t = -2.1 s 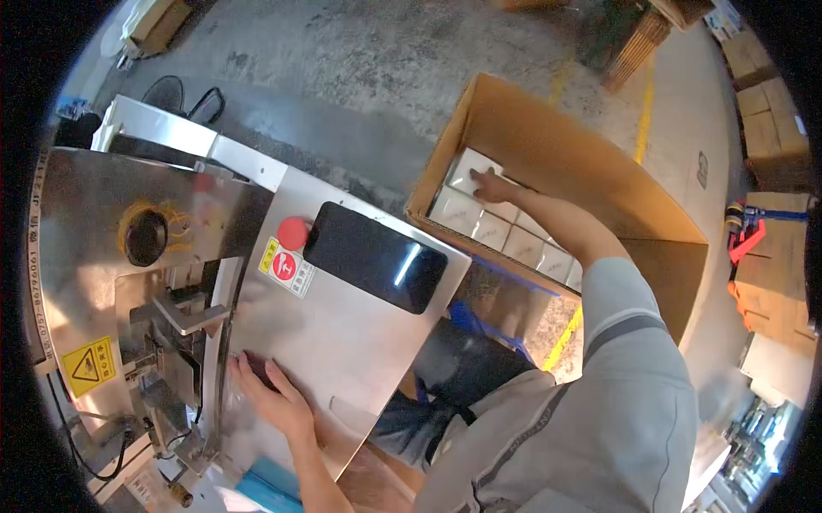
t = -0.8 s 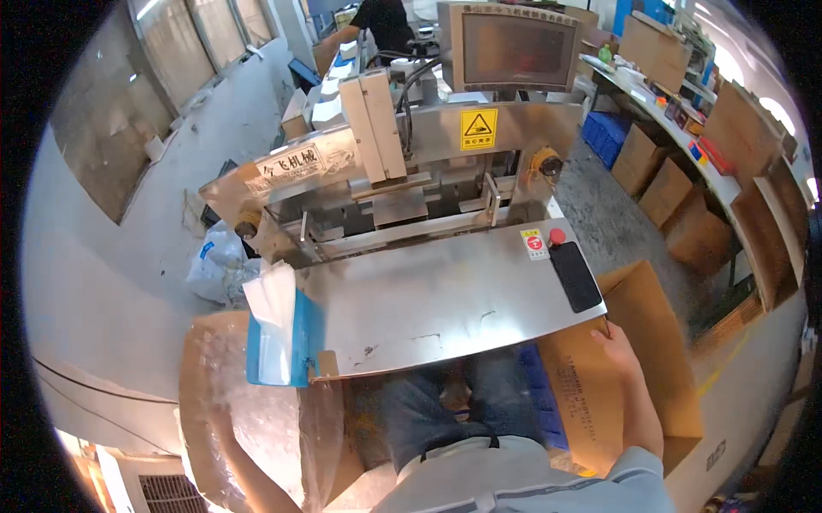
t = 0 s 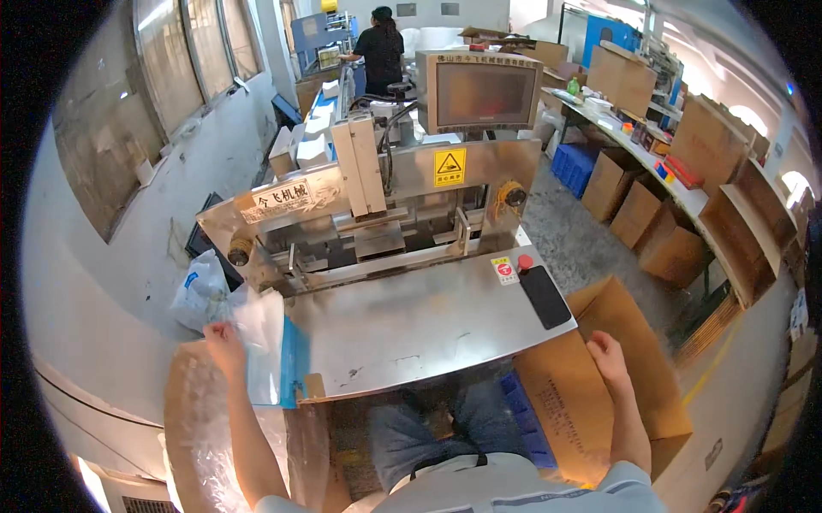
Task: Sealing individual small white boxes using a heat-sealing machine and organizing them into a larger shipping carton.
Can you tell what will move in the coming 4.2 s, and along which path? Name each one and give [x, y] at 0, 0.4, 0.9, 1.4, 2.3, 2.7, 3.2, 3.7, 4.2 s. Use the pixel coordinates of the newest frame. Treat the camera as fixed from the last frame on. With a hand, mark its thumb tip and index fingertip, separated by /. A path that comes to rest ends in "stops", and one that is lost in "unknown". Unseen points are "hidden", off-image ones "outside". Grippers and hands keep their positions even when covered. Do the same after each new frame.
clear plastic bag: [253, 323] [422, 345] [434, 401] [438, 402] [432, 404] [398, 326] [404, 312] [389, 301] [387, 287]
left hand: [235, 323]/[230, 324] [393, 361]/[397, 354] [423, 391]/[420, 394] [437, 403]/[441, 393] [406, 397]/[408, 397] [374, 303]/[369, 304] [373, 315]/[373, 314] [363, 272]/[360, 277] [376, 260]/[365, 244]
right hand: [594, 345]/[597, 336] [473, 345]/[480, 313] [452, 382]/[453, 375] [458, 399]/[462, 393] [465, 378]/[464, 380] [434, 291]/[434, 295] [440, 286]/[441, 292] [422, 265]/[421, 266] [396, 264]/[394, 244]

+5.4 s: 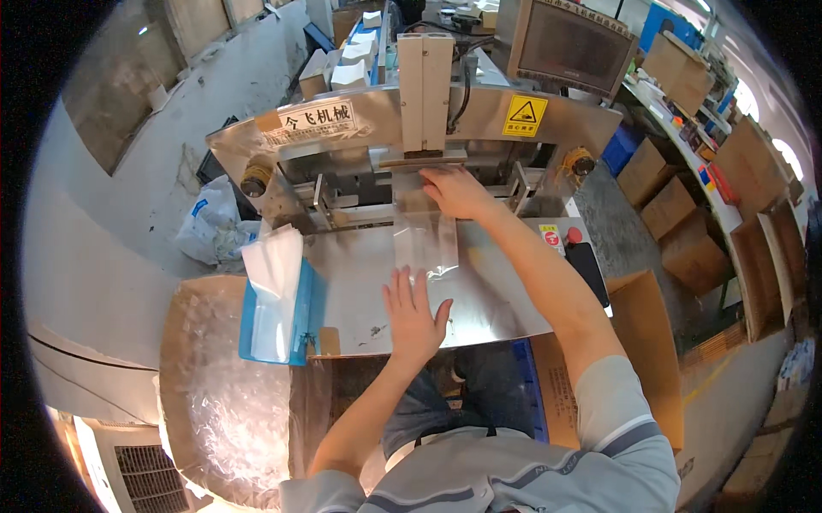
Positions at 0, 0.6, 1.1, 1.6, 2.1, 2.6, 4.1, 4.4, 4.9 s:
white tissue pack: hidden [425, 235] [430, 233] [444, 258] [500, 293] [642, 315] [604, 320] stops
left hand: [451, 305]/[424, 275] [436, 297]/[397, 270] [405, 246]/[383, 240] [444, 276]/[422, 253] [461, 253]/[446, 231] [463, 224]/[449, 224] [453, 217]/[447, 208] [460, 226]/[457, 225] [204, 342]/[193, 326]
right hand: [429, 191]/[425, 173] [460, 209]/[462, 186] [461, 232]/[462, 220] [474, 263]/[481, 224] [517, 302]/[521, 268] [661, 326]/[657, 323] [611, 314]/[597, 322] [587, 336]/[597, 324] [586, 336]/[600, 329]

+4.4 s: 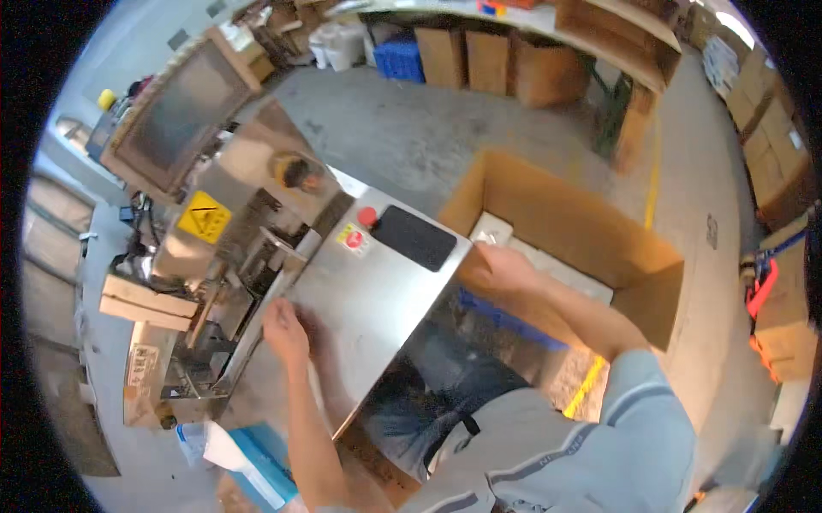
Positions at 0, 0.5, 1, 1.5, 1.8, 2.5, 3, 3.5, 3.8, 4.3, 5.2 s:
clear plastic bag: hidden hidden hidden [224, 448] [336, 404] [412, 435] [413, 422] [397, 414] [371, 405] [282, 349] [275, 336]
left hand: [292, 305]/[292, 304] outside [222, 448]/[223, 455] [222, 461]/[220, 462] [337, 428]/[335, 422] [385, 428]/[368, 410] [380, 411]/[359, 378] [375, 435]/[377, 430] [335, 422]/[337, 418] [246, 334]/[251, 344] [340, 374]/[311, 370]
right hand: [482, 272]/[484, 249] [484, 269]/[492, 249] [488, 265]/[492, 245] [470, 265]/[475, 235] [379, 409]/[355, 366] [401, 419]/[403, 407] [393, 405]/[392, 396] [423, 416]/[419, 408] [386, 386]/[389, 377] [280, 301]/[283, 298] [275, 319]/[255, 298]

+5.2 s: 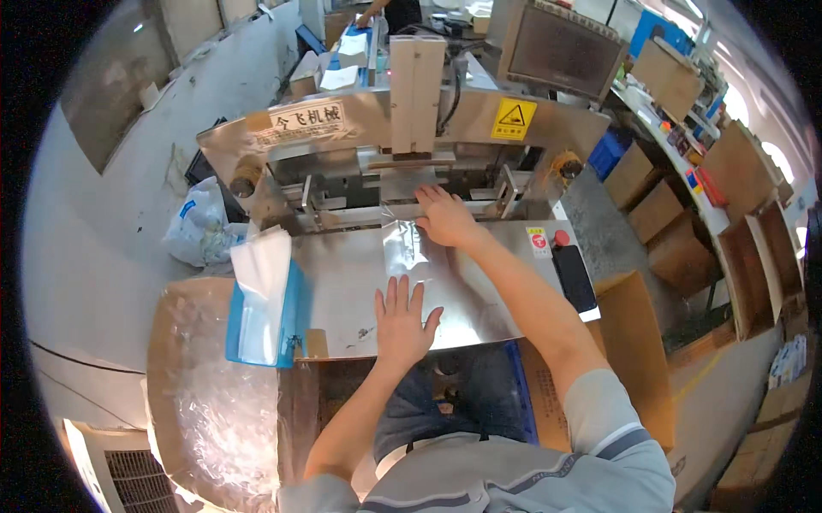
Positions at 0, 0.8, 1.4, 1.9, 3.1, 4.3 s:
white tissue pack: hidden hidden [416, 235] [409, 238] [589, 294] [564, 359]
left hand: [441, 311]/[421, 286] [430, 306]/[398, 279] [417, 300]/[383, 279] [393, 246]/[368, 243] [392, 196]/[363, 198] [496, 317]/[501, 303]
right hand: [423, 223]/[423, 193] [422, 198]/[426, 177] [453, 232]/[458, 208] [446, 244]/[449, 227] [613, 300]/[611, 281] [557, 385]/[561, 384]

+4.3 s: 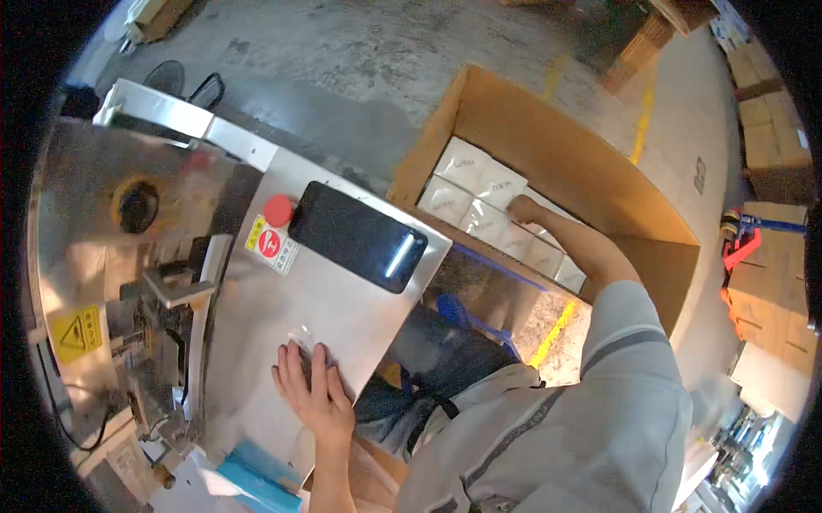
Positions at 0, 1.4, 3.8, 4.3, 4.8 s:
clear plastic bag: hidden hidden [338, 449] [230, 373] [221, 366]
left hand: [336, 367]/[326, 345] [238, 483]/[238, 480] [319, 462]/[322, 456] [186, 370]/[191, 364] [215, 365]/[191, 362]
right hand: [519, 219]/[522, 213] [501, 122]/[494, 102] [358, 432]/[357, 421] [202, 323]/[207, 313] [209, 342]/[184, 325]

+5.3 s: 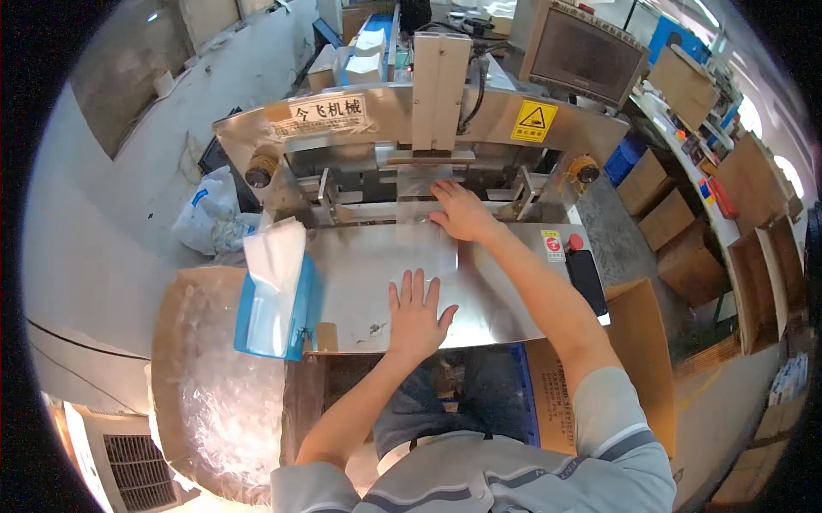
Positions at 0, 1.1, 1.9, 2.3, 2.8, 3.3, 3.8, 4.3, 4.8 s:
white tissue pack: hidden [434, 232] [431, 232] [441, 270] [477, 308] [508, 270] [508, 270] [490, 278] [485, 309]
left hand: [456, 308]/[438, 281] [433, 296]/[394, 268] [411, 231]/[396, 230] [430, 274]/[413, 253] [423, 254]/[419, 245] [400, 205]/[402, 206] [212, 290]/[206, 283] [307, 318]/[286, 294] [462, 288]/[468, 286]
right hand: [437, 217]/[438, 187] [450, 190]/[456, 164] [457, 245]/[461, 230] [477, 271]/[483, 242] [492, 311]/[489, 280] [524, 279]/[524, 268] [528, 284]/[530, 269] [513, 289]/[514, 270] [524, 301]/[513, 285]

